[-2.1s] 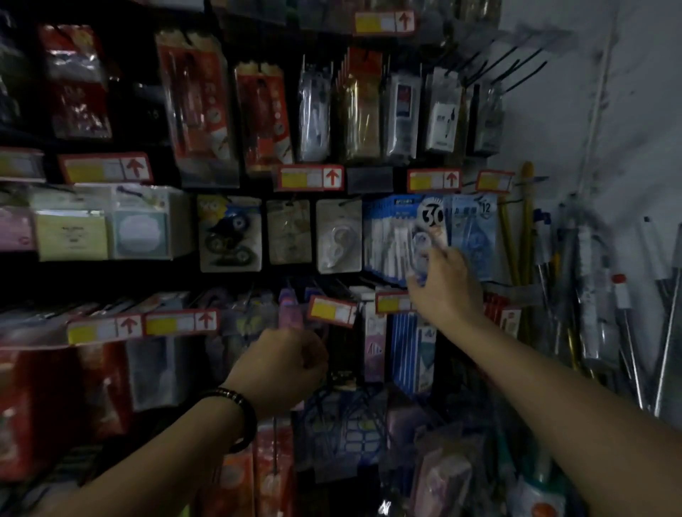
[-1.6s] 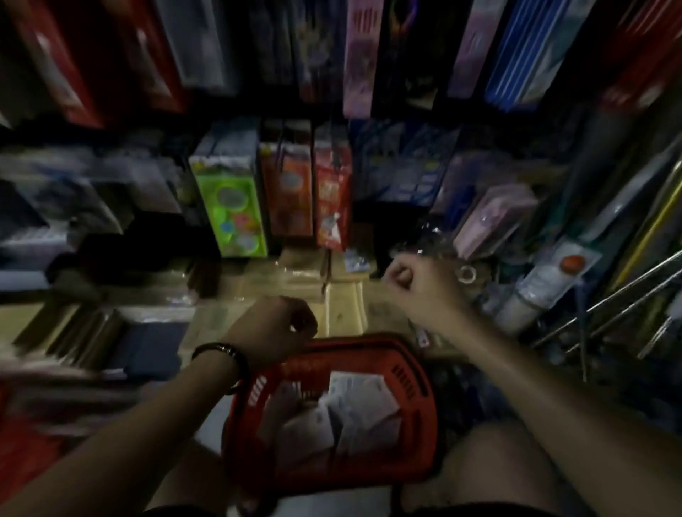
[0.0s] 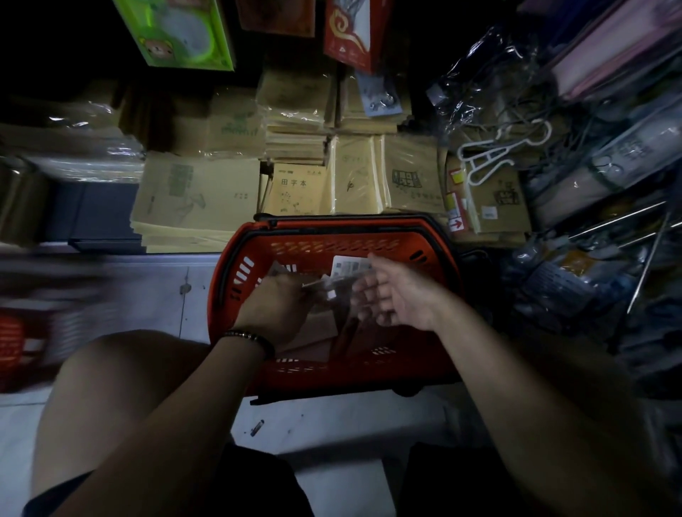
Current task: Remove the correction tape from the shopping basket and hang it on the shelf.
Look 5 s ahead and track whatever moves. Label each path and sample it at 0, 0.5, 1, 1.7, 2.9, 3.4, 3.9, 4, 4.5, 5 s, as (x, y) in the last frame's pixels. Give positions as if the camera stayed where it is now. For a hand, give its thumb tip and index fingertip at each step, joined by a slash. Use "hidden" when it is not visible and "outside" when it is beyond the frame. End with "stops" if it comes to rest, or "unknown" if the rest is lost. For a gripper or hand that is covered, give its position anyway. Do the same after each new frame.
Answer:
beige correction tape pack: (325, 290) (303, 269) (292, 259) (275, 283) hidden hidden hidden hidden hidden hidden
yellow-blue 96 correction tape multipack: hidden (375, 298) (361, 292) (416, 234) hidden hidden hidden hidden hidden hidden
left hand: (317, 290)/(324, 295) (299, 279)/(298, 275) (296, 265)/(288, 268) (229, 223)/(265, 233) unknown
right hand: (364, 262)/(356, 292) (373, 318)/(374, 301) (374, 272)/(374, 277) (467, 229)/(468, 235) unknown

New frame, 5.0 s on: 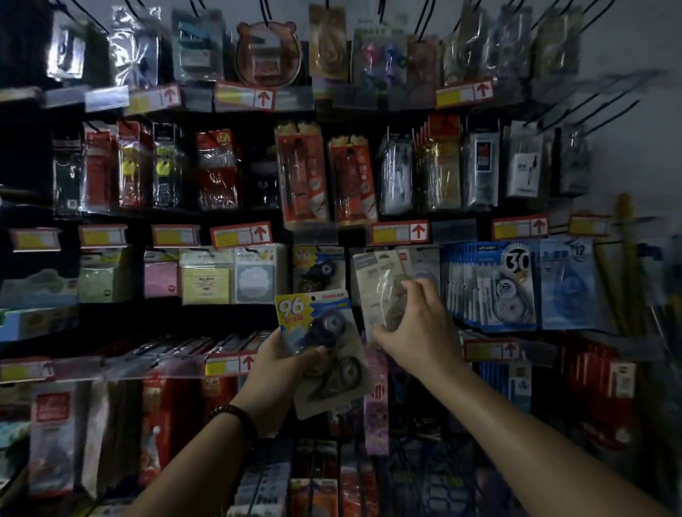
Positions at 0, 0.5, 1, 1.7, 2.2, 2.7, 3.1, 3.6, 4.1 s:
beige correction tape pack: (382, 293) (378, 281) (377, 279) (377, 283) (372, 275) (376, 270) stops
yellow-blue 96 correction tape multipack: (323, 351) (313, 352) (313, 354) (305, 357) (310, 345) (318, 303) (314, 285) stops
left hand: (323, 352)/(319, 329) (312, 351)/(307, 328) (311, 351)/(307, 328) (304, 358)/(301, 335) (304, 346)/(299, 322) (305, 313)/(289, 281) (297, 294)/(277, 257) (298, 292)/(282, 258) (288, 312)/(280, 283)
right hand: (372, 323)/(403, 281) (366, 308)/(397, 271) (365, 305)/(397, 271) (362, 305)/(397, 275) (356, 301)/(375, 289) (340, 304)/(353, 267) (338, 286)/(355, 253) (342, 284)/(345, 275) (335, 307)/(344, 298)

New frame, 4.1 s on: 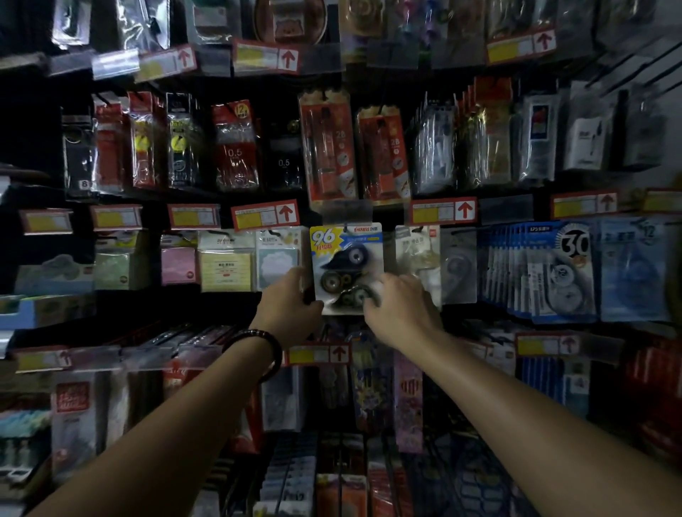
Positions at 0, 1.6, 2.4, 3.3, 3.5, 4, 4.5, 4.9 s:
left hand: (317, 301)/(307, 269) outside outside outside outside outside outside outside
right hand: (369, 295)/(378, 285) outside outside outside outside outside outside outside

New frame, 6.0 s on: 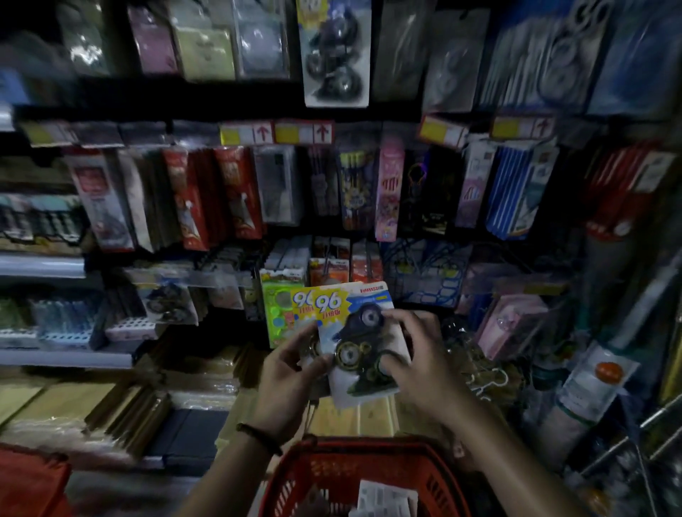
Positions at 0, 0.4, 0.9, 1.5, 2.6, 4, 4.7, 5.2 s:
yellow-blue 96 correction tape multipack: (360, 343) (344, 240) (331, 153) (335, 38) (329, 40) hidden hidden hidden
yellow-blue 96 correction tape multipack: (306, 330) (282, 230) (266, 140) (227, 54) (238, 63) (316, 33) (326, 32) (328, 37)
left hand: (331, 357)/(319, 322) (313, 255)/(299, 221) (291, 160)/(283, 126) (226, 76)/(216, 33) (232, 77)/(226, 34) (305, 64)/(298, 30) (289, 89)/(277, 46) (287, 109)/(284, 79)
right hand: (384, 357)/(381, 317) (338, 281)/(382, 208) (308, 184)/(362, 137) (308, 75)/(366, 33) (299, 72)/(361, 36) (297, 104)/(356, 3) (302, 88)/outside (303, 83)/(359, 3)

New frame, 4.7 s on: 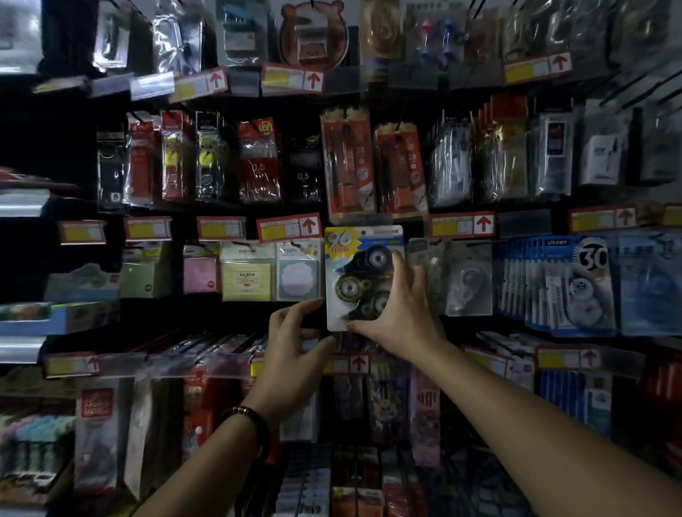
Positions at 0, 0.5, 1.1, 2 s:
left hand: (330, 333)/(321, 298) (328, 352)/(327, 325) (336, 398)/(340, 380) outside
right hand: (341, 326)/(393, 250) (342, 322)/(391, 254) (356, 350)/(391, 298) outside

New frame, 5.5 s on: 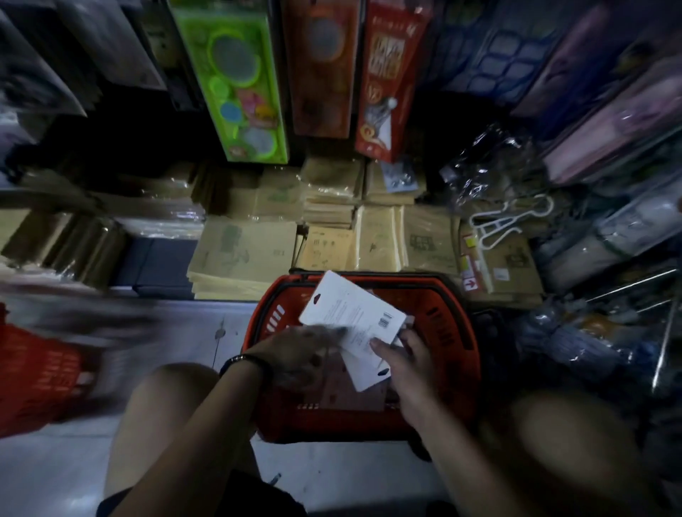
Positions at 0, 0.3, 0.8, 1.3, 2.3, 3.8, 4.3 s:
beige correction tape pack: (369, 364) (382, 364) (418, 279) (417, 233) (474, 86) hidden hidden
beige correction tape pack: (351, 311) (366, 287) (366, 278) (329, 203) (328, 30) hidden hidden
left hand: (333, 335)/(328, 343) (361, 310)/(356, 303) (396, 274)/(391, 270) (395, 248)/(381, 217) (429, 93)/(406, 34) unknown
right hand: (371, 345)/(378, 336) (390, 331)/(398, 310) (411, 340)/(431, 312) (411, 336)/(412, 268) (533, 161)/(479, 71) unknown

